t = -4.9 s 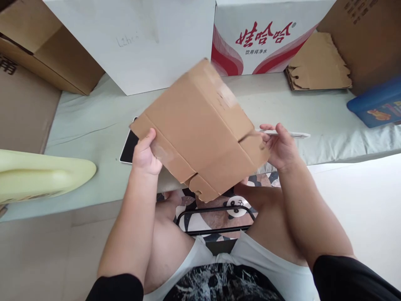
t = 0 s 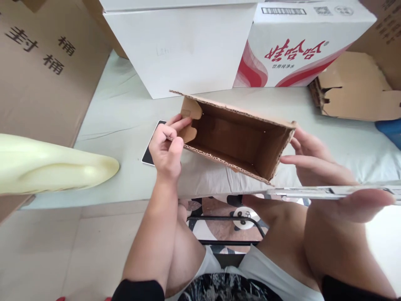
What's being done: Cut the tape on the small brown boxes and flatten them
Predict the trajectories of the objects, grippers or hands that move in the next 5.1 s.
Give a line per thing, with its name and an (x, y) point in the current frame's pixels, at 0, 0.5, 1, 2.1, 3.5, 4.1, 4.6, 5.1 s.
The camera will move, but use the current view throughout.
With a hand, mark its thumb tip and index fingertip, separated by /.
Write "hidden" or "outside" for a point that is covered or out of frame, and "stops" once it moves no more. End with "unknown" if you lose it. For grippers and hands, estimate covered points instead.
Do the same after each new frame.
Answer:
small brown cardboard box: (233, 140) (243, 156) (250, 143) (238, 144) (270, 135) (267, 155) (247, 147) (269, 157)
white utility knife: hidden (346, 222) (335, 181) (334, 173) (373, 155) (306, 146) (282, 148) (331, 166)
left hand: (182, 139)/(175, 145) (192, 137)/(183, 150) (198, 134)/(188, 145) (212, 138)/(198, 113) (231, 152)/(227, 166) (236, 146)/(237, 134) (230, 141)/(228, 123) (241, 153)/(254, 148)

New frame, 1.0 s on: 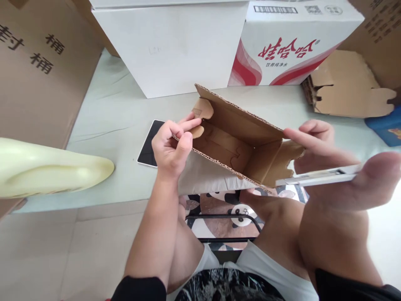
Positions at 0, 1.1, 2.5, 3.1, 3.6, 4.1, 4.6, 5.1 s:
small brown cardboard box: (241, 142) (230, 143) (251, 134) (255, 153) (238, 146) (254, 156) (251, 156) (251, 156)
white utility knife: (323, 176) (321, 169) (356, 151) (297, 143) (276, 146) (320, 163) (298, 165) (297, 165)
left hand: (190, 134)/(181, 145) (205, 138)/(191, 113) (226, 150)/(222, 165) (229, 145)/(232, 133) (224, 140)/(222, 122) (235, 152)/(247, 146) (232, 155)/(245, 147) (232, 155)/(242, 147)
right hand: outside/(291, 134) (392, 150)/(289, 129) (329, 157)/(325, 135) (280, 144)/(279, 134) (259, 142)/(267, 137) (278, 146)/(270, 139) (262, 150)/(263, 150) (261, 151)/(263, 153)

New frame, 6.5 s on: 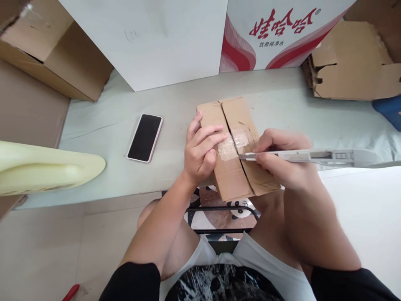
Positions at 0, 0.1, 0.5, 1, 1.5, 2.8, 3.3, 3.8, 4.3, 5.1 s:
small brown cardboard box: (236, 149) (238, 150) (213, 123) (206, 113) (213, 125) (217, 129) (212, 140) (233, 166) (220, 170) (211, 112)
white utility knife: (310, 156) (320, 159) (302, 140) (271, 139) (275, 138) (295, 132) (286, 137) (290, 138) (294, 139) (285, 140)
left hand: (212, 149)/(228, 139) (211, 149)/(227, 139) (185, 132)/(191, 119) (218, 161)/(206, 129) (206, 160)/(203, 140) (179, 131)/(177, 129) (172, 126)/(170, 132) unknown
right hand: (257, 156)/(265, 165) (266, 155)/(273, 163) (276, 122)/(283, 121) (252, 129)/(259, 127) (251, 139)/(264, 126) (270, 121)/(282, 122) (267, 126)/(278, 125) (273, 125)/(269, 123) (257, 124)/(251, 127) (257, 133)/(252, 132)

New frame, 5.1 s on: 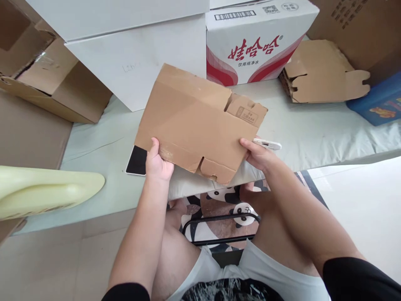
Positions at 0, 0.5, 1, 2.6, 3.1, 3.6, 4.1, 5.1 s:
small brown cardboard box: (200, 124) (349, 78) (321, 64) stops
small brown cardboard box: (60, 84) (60, 84) (60, 84) (131, 118) (188, 149) (190, 148) (187, 136) (182, 141)
white utility knife: (268, 144) outside outside (121, 70) (284, 172) (291, 172) (259, 156) (254, 141)
left hand: (153, 133)/(158, 133) (167, 139)/(173, 145) (160, 141)/(165, 148) (146, 157)/(149, 154) unknown
right hand: (242, 139)/(239, 138) (369, 117)/(374, 139) (370, 69)/(390, 71) unknown

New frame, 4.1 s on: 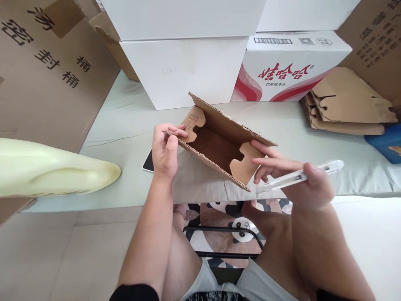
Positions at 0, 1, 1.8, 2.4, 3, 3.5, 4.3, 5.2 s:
small brown cardboard box: (219, 144) (207, 146) (236, 144) (239, 162) (237, 165) (237, 165) (237, 167) (211, 120)
white utility knife: (300, 176) (281, 158) (306, 191) (332, 180) (294, 183) (282, 178) (296, 191) (281, 154)
left hand: (175, 134)/(175, 133) (177, 136)/(177, 123) (215, 155)/(209, 162) (229, 182)/(234, 160) (232, 188)/(238, 165) (231, 188)/(239, 165) (230, 188)/(237, 164) (215, 162)/(206, 141)
right hand: (306, 165)/(255, 166) (290, 144)/(257, 152) (305, 186)/(249, 173) (323, 164)/(291, 162) (261, 165)/(254, 164) (252, 165)/(248, 158) (261, 176)/(254, 178) (267, 144)/(268, 149)

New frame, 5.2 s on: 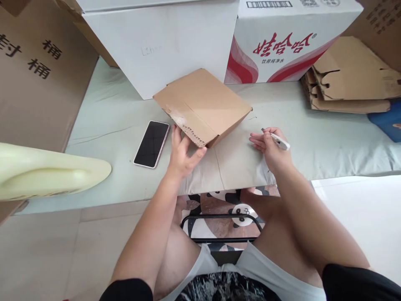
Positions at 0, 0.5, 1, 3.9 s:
small brown cardboard box: (202, 107) (213, 114) (225, 118) (232, 168)
white utility knife: (278, 140) (276, 142) (280, 138) (293, 143)
left hand: (208, 152)/(198, 130) (214, 153)/(205, 138) (208, 156)/(185, 157) (177, 125)/(196, 134)
right hand: (263, 129)/(264, 135) (257, 136)/(265, 134) (259, 139)/(273, 134) (261, 138)/(261, 138)

